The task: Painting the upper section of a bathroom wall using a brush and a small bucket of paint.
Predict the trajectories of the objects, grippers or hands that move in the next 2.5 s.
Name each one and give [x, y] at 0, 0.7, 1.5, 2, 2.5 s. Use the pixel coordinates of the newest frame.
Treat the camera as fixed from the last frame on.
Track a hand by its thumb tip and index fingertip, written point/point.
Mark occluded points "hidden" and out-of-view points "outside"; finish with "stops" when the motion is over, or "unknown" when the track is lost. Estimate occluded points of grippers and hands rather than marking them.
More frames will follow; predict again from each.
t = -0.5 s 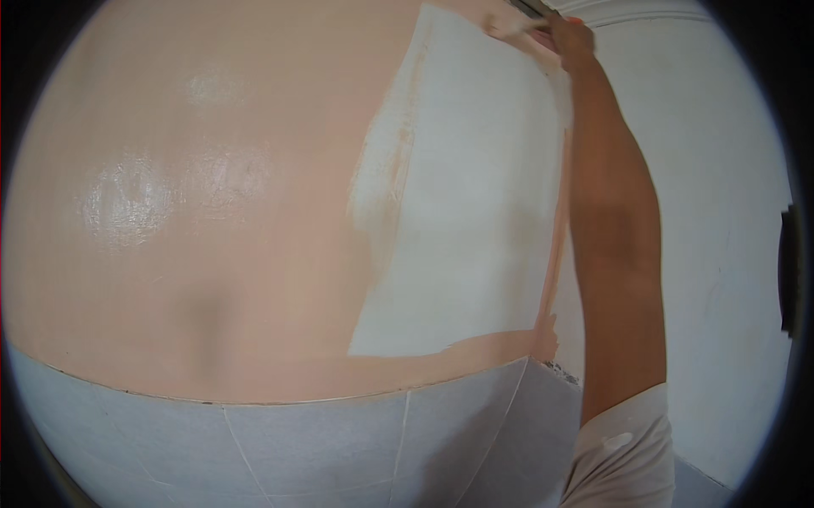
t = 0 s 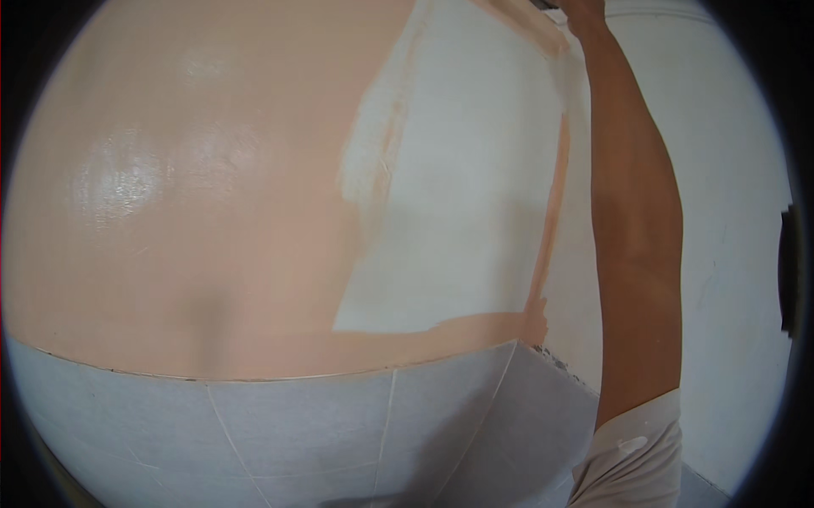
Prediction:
paint brush: [557, 38] [575, 66] [582, 66] [580, 158] [579, 63]
right hand: outside [583, 52]/[585, 58] [591, 57]/[598, 59] [594, 146]/[596, 152] [588, 47]/[595, 49]

